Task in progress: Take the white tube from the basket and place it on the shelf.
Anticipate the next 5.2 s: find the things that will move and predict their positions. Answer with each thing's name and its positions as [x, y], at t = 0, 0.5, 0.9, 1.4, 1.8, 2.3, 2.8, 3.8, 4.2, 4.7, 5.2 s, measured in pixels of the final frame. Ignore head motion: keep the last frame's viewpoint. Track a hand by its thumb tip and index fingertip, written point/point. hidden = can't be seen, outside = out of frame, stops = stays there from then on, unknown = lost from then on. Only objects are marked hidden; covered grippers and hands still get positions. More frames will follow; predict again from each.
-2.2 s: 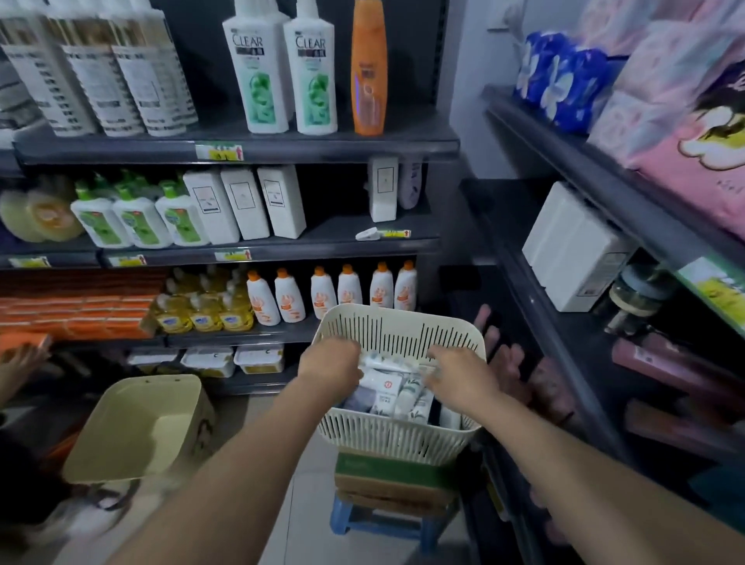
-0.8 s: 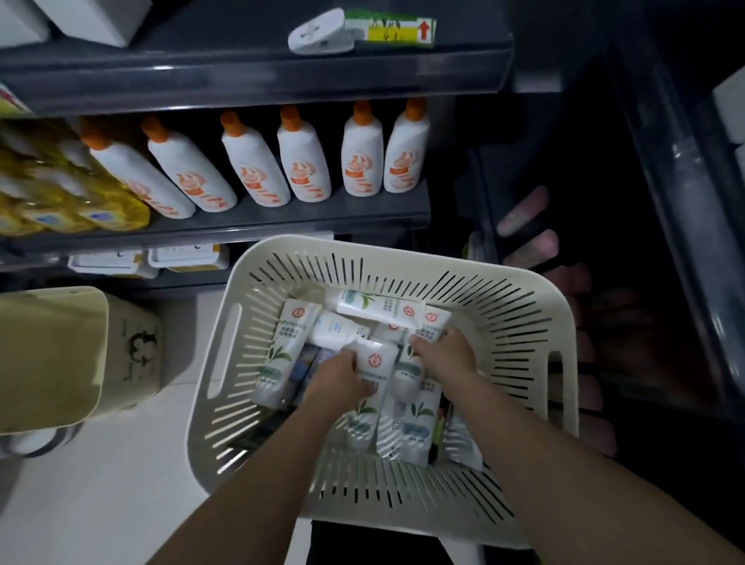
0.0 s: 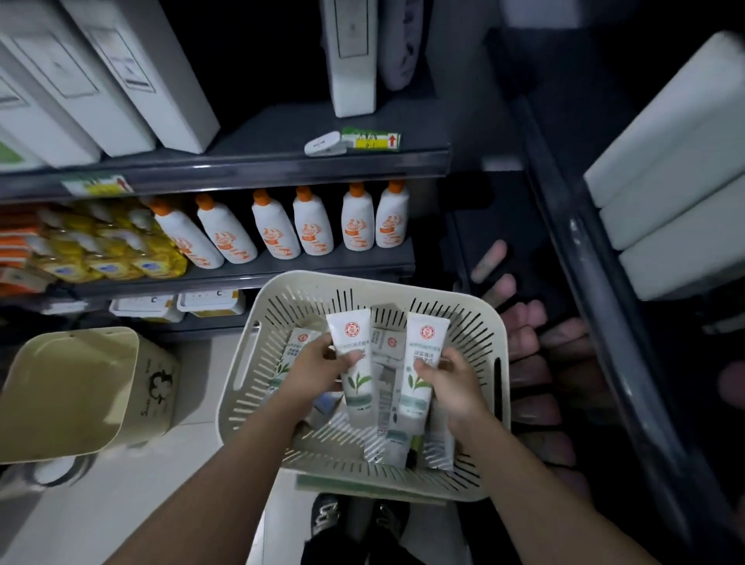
white tube with green leaf print: [355, 367] [372, 359] [465, 505] hidden hidden hidden hidden hidden hidden hidden hidden
white tube with green leaf print: [420, 370] [480, 370] outside hidden hidden hidden hidden hidden hidden hidden hidden
left hand: [356, 356]/[354, 350] [378, 341]/[382, 330] [485, 475]/[507, 456] unknown
right hand: [414, 366]/[420, 357] [472, 373]/[495, 352] outside unknown

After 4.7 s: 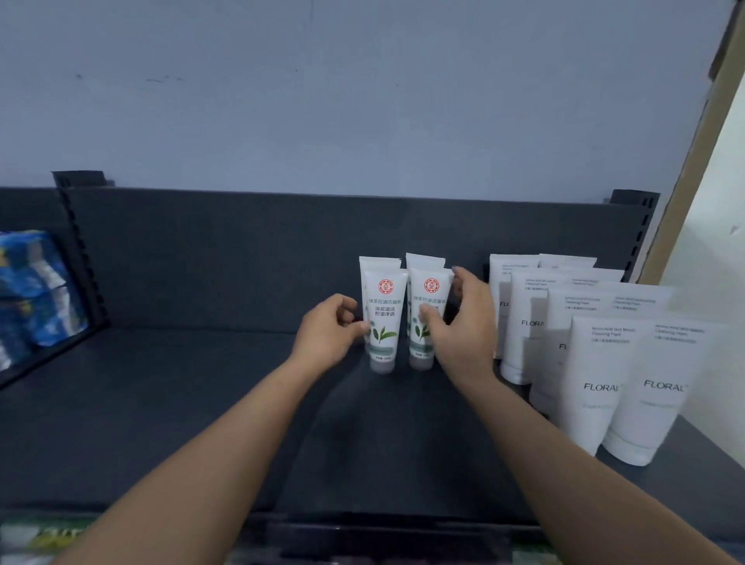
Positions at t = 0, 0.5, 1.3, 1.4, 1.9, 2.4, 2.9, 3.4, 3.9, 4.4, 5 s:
left hand: [366, 323]/[356, 309] [211, 377]/[188, 349] unknown
right hand: [423, 308]/[449, 272] [302, 356]/[306, 313] outside outside unknown

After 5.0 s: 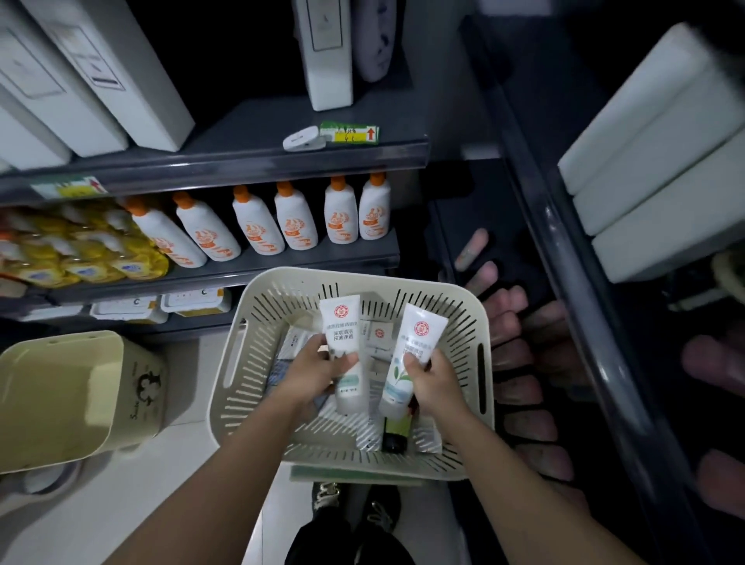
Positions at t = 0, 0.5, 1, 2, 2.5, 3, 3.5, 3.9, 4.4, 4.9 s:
white tube with green leaf print: [346, 353] [378, 347] [486, 457] hidden hidden hidden hidden hidden hidden hidden
white tube with green leaf print: [410, 361] [457, 363] [587, 548] hidden hidden hidden hidden hidden hidden hidden
left hand: [356, 358]/[348, 342] [378, 323]/[389, 326] [496, 411]/[510, 404] unknown
right hand: [406, 356]/[408, 354] [452, 357]/[467, 351] [582, 522]/[615, 531] unknown

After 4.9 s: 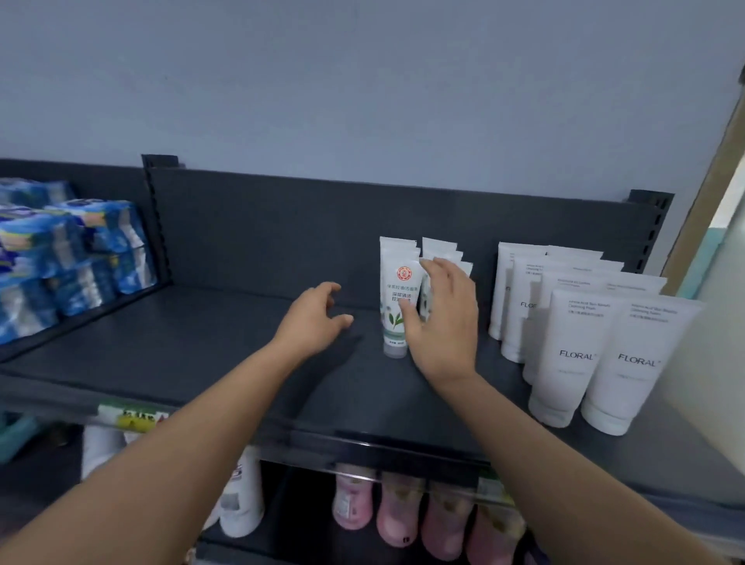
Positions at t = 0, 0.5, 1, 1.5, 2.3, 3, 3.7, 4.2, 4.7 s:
left hand: [350, 314]/[337, 284] [110, 398]/[88, 361] outside outside outside outside outside outside outside
right hand: [405, 302]/[425, 266] [205, 380]/[211, 334] outside outside outside outside outside outside outside

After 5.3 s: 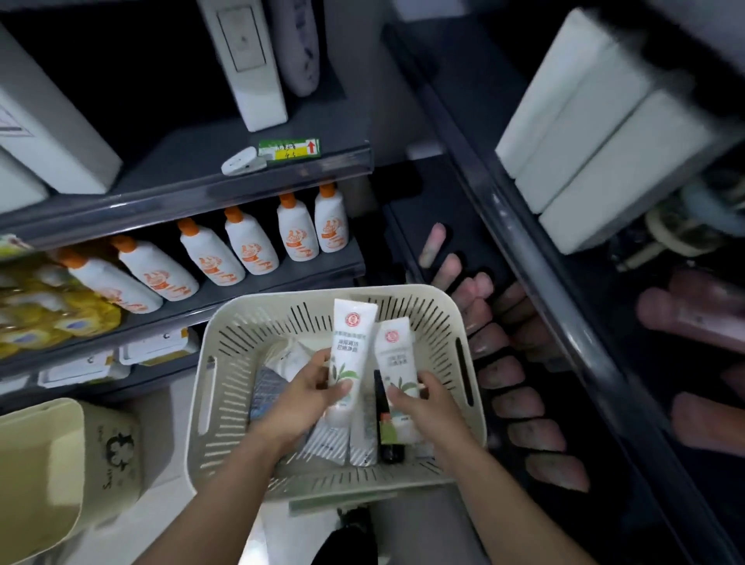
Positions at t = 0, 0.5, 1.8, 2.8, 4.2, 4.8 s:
white tube with green leaf print: [348, 359] [442, 488] hidden hidden hidden hidden
white tube with green leaf print: [399, 375] [578, 533] hidden hidden hidden hidden
left hand: [350, 385]/[349, 353] [452, 514]/[446, 471] unknown
right hand: [387, 386]/[396, 377] [545, 564]/[578, 520] unknown

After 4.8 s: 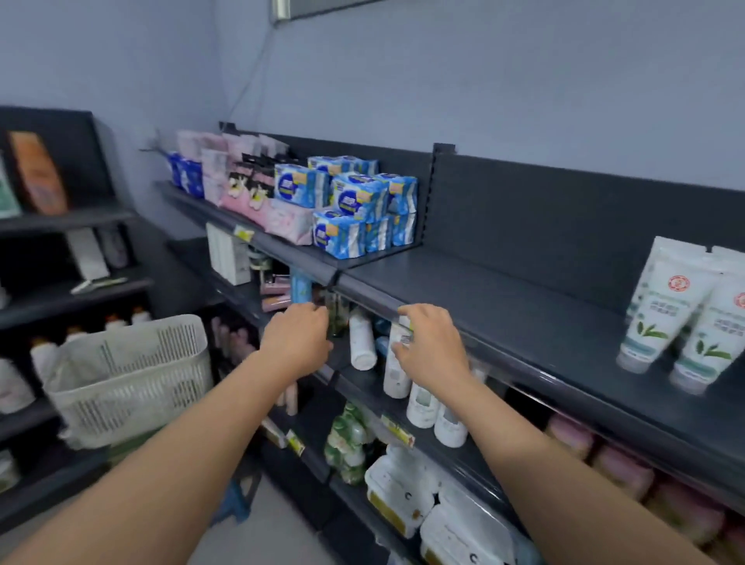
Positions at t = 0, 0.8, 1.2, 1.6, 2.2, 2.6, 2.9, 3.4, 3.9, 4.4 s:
white tube with pale blue text: hidden hidden hidden hidden hidden [119, 392] [119, 392] [119, 392] [125, 379] [141, 328]
white tube with pale blue text: hidden hidden hidden hidden hidden [156, 398] [156, 398] [156, 398] [165, 391] [164, 334]
left hand: [331, 340]/[321, 318] [90, 361]/[83, 354] [55, 361]/[47, 353] [64, 344]/[64, 340] [105, 354]/[102, 352] [110, 377]/[109, 379] [114, 386]/[109, 388] [123, 391]/[102, 397] [114, 378]/[114, 379] [134, 327]/[133, 323]
right hand: [394, 337]/[399, 305] [173, 343]/[176, 328] [130, 343]/[134, 321] [136, 326]/[139, 310] [160, 339]/[161, 331] [159, 361]/[163, 356] [151, 378]/[158, 375] [153, 386]/[156, 387] [179, 377]/[175, 380] [183, 331]/[177, 327]

